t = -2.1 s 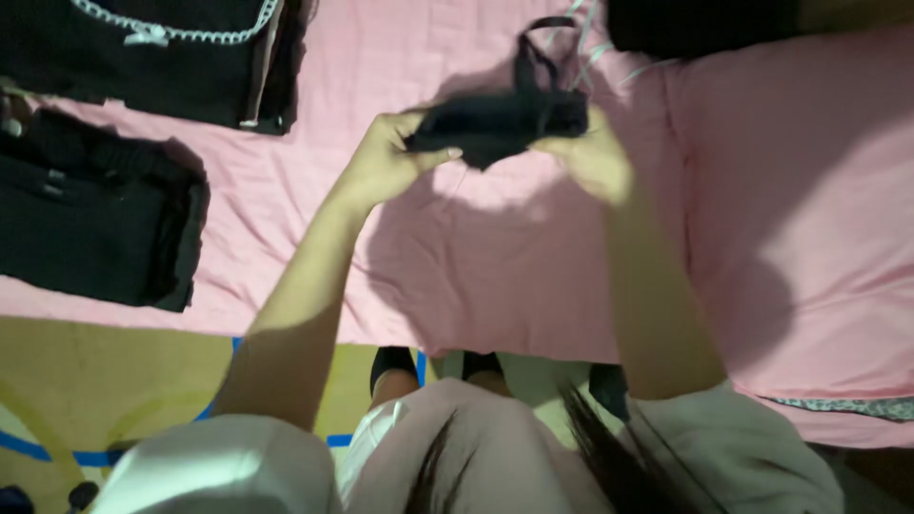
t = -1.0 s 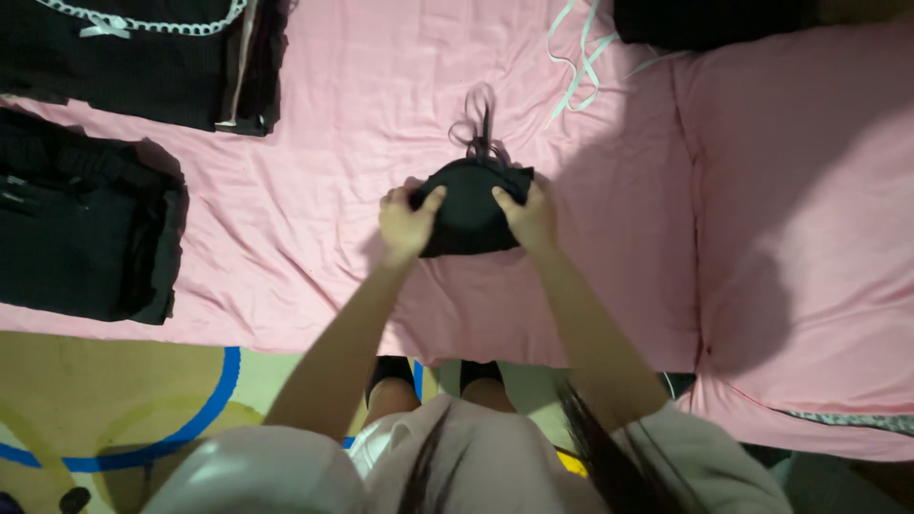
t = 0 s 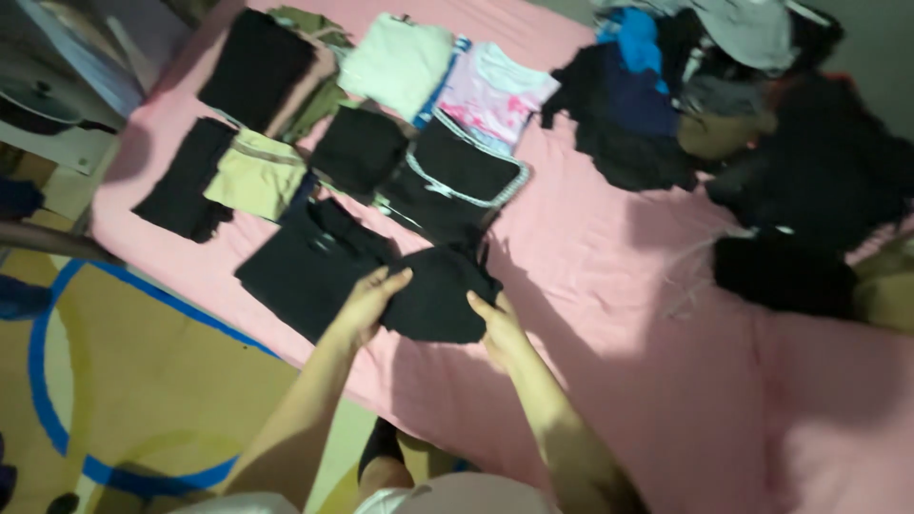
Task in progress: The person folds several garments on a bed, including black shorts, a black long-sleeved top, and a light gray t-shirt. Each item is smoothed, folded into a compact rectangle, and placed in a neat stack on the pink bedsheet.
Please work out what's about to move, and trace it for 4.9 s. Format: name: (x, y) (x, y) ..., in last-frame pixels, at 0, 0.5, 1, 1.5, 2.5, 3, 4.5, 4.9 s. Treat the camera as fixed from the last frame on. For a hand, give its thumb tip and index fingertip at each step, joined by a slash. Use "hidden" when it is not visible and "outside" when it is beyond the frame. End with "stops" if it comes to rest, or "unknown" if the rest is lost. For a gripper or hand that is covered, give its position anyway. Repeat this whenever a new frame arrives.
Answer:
small black top with thin straps: (440, 294) (363, 113) (388, 147) (377, 141) (358, 139) stops
black short-sleeved dress: (631, 154) (631, 154) (631, 154) (631, 154) (631, 154) (631, 154) (673, 349) (832, 423)
left hand: (408, 268)/(415, 267) (327, 80)/(341, 85) (362, 121)/(355, 117) (352, 125)/(345, 109) (598, 276)/(604, 263) (627, 286)/(650, 264) (628, 320)/(642, 305) outside
right hand: (473, 291)/(476, 276) (399, 117)/(411, 104) (408, 160)/(420, 160) (406, 156)/(429, 158) (694, 324)/(721, 315) (747, 271)/(770, 260) (711, 406)/(708, 392) outside

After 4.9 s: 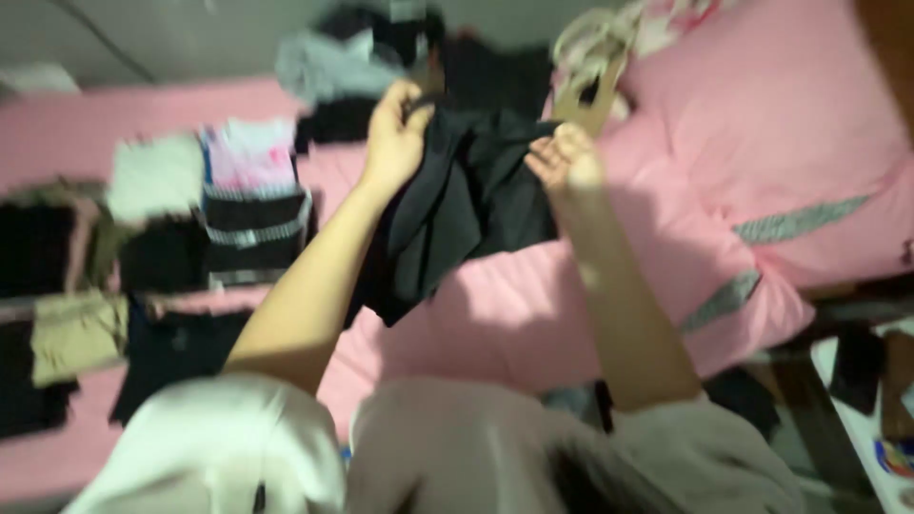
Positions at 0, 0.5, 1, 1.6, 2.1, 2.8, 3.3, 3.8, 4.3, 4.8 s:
black short-sleeved dress: (460, 200) (477, 170) (452, 179) (430, 182) (430, 197) (439, 163) (385, 202) (352, 226) (319, 274) (359, 318)
left hand: (425, 106)/(418, 104) (400, 23)/(392, 44) (311, 170)/(255, 127) (236, 195)/(228, 162) (326, 203)/(291, 162) (382, 183)/(352, 162) (309, 36)/(315, 26) (192, 49)/(197, 51) (87, 175)/(111, 170) (187, 311)/(203, 300)
right hand: (565, 148)/(563, 144) (639, 68)/(644, 70) (617, 58)/(617, 33) (531, 41)/(521, 27) outside outside (416, 171)/(400, 140) (419, 271)/(403, 246) (432, 273)/(441, 263) (467, 338)/(462, 331)

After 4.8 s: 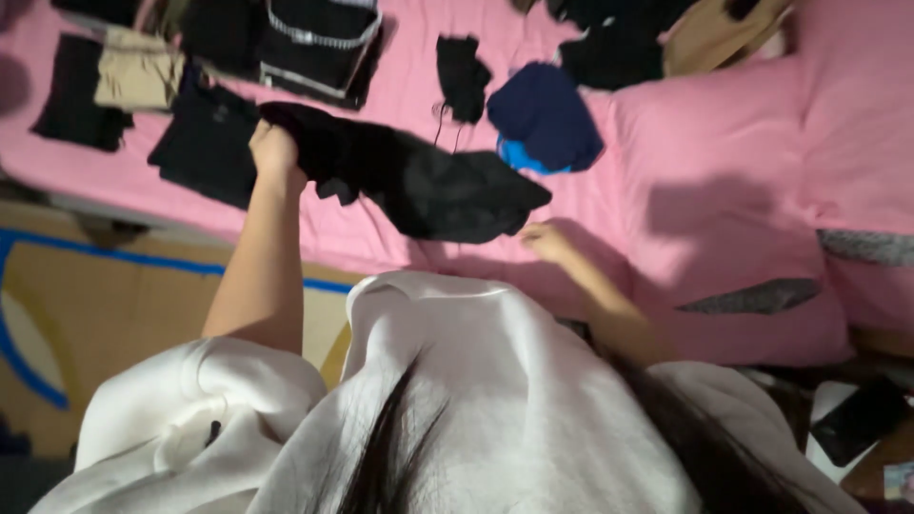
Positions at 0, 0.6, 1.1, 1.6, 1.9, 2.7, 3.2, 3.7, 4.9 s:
black short-sleeved dress: (421, 183) (408, 193) (400, 187) (407, 190) (409, 188) (425, 203) (437, 179) (466, 187) (491, 133)
navy and bright blue garment: (544, 117) (544, 117) (544, 117) (544, 117) (544, 117) (544, 117) (544, 117) (544, 117) (553, 39)
small black garment with strings: (461, 77) (461, 77) (461, 77) (461, 77) (461, 77) (461, 77) (461, 77) (461, 77) (502, 38)
left hand: (275, 108)/(291, 104) (250, 182)/(259, 191) (228, 161)/(235, 166) (234, 166)/(239, 168) (229, 172)/(229, 171) (240, 175)/(248, 180) (285, 166)/(289, 164) (444, 131)/(424, 128) (515, 79)/(491, 56)
right hand: (516, 241)/(512, 232) (496, 225)/(508, 198) (496, 144)/(510, 123) (491, 205)/(501, 207) (546, 216)/(550, 219) (524, 246)/(531, 243) (555, 178)/(564, 178) (545, 143)/(565, 133) (544, 79)/(564, 85)

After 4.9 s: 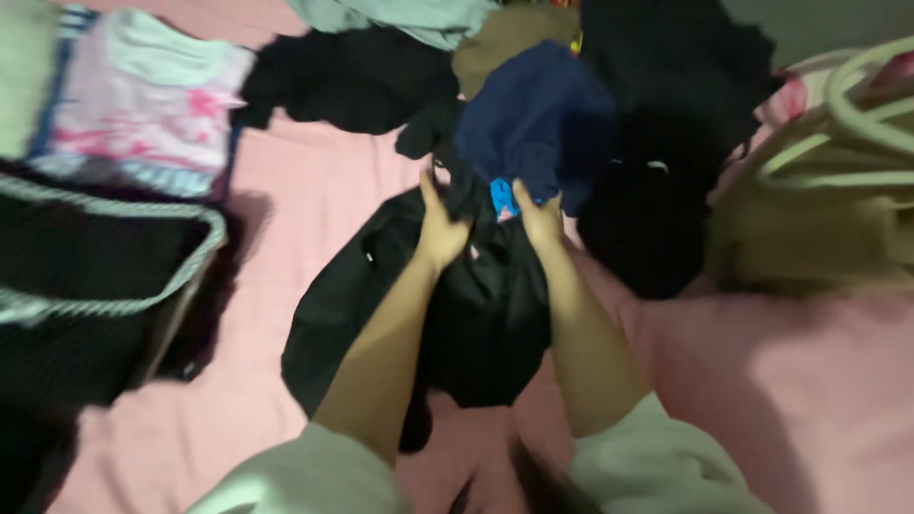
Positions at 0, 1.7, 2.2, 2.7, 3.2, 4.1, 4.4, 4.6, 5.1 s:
black short-sleeved dress: (428, 314) (513, 12) (370, 497) (393, 509) outside outside outside (423, 512) (426, 421)
navy and bright blue garment: (534, 126) hidden (520, 157) stops
small black garment with strings: (440, 143) hidden (378, 133) stops

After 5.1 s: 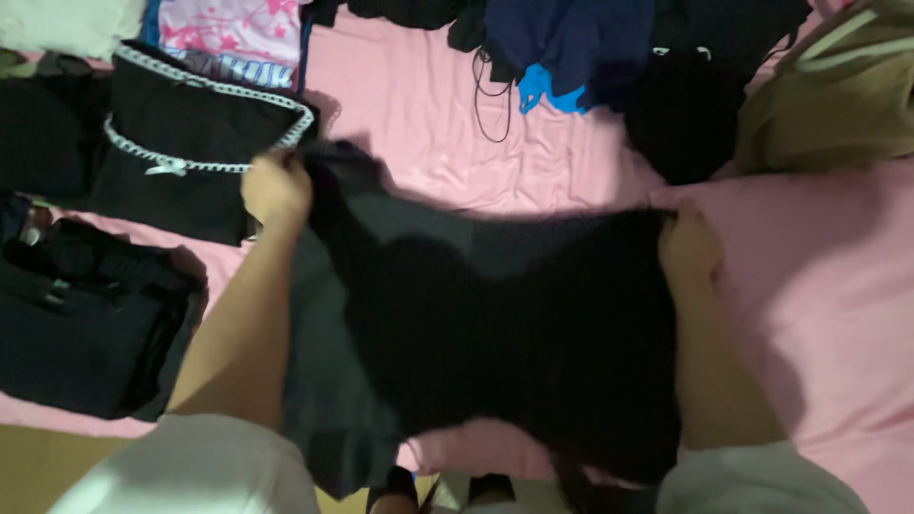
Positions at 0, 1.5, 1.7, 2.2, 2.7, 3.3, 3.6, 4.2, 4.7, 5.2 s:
black short-sleeved dress: (483, 321) (468, 288) (461, 290) (449, 351) (447, 372) (454, 363) (443, 378) (443, 362) (439, 375) (449, 380)
left hand: (294, 159)/(290, 155) (317, 430)/(271, 412) (330, 446)/(292, 429) (248, 500)/(237, 466) (203, 448)/(219, 439) (239, 413)/(225, 402) (205, 428)/(191, 435) (170, 422)/(169, 424) (191, 452)/(169, 447) (299, 300)/(289, 271)
right hand: (668, 220)/(680, 212) (598, 452)/(601, 417) (620, 446)/(609, 415) (639, 481)/(629, 458) (697, 450)/(693, 429) (679, 446)/(707, 428) (682, 447)/(708, 426) (689, 433)/(712, 426) (689, 443)/(709, 441) (633, 332)/(627, 299)

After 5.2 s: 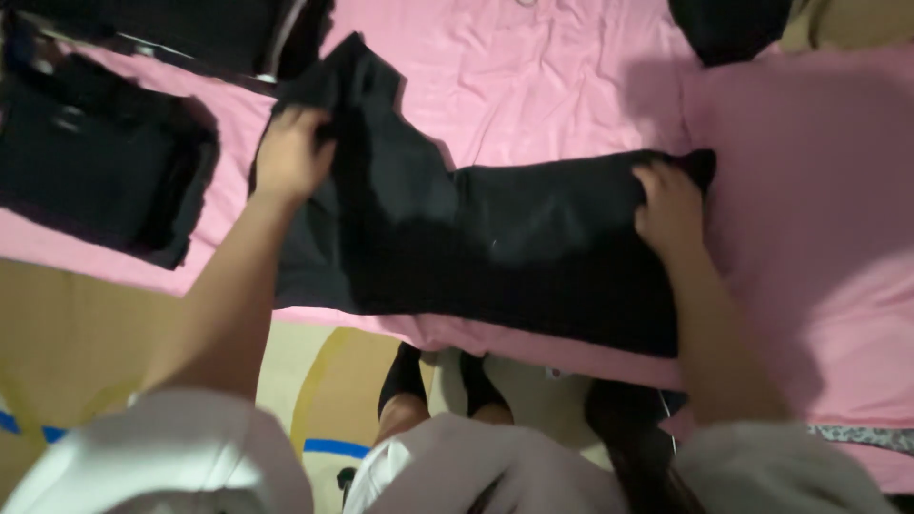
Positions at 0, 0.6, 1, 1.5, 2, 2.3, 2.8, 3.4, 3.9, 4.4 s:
black short-sleeved dress: (464, 243) (470, 242) (460, 257) (448, 254) (449, 240) (435, 235) (437, 235) (437, 235) (463, 239) (440, 239)
left hand: (328, 147)/(320, 114) (358, 96)/(343, 83) (265, 244)/(282, 228) (259, 201)/(228, 182) (253, 156)/(243, 161) (253, 174)/(193, 152) (431, 249)/(419, 203) (340, 231)/(323, 205) (342, 187)/(280, 142) (469, 238)/(484, 234)
right hand: (642, 209)/(639, 172) (665, 190)/(681, 171) (667, 305)/(679, 294) (676, 292)/(707, 282) (679, 253)/(707, 242) (673, 239)/(694, 244) (447, 233)/(455, 197) (657, 264)/(681, 240) (689, 264)/(703, 266) (599, 276)/(617, 252)

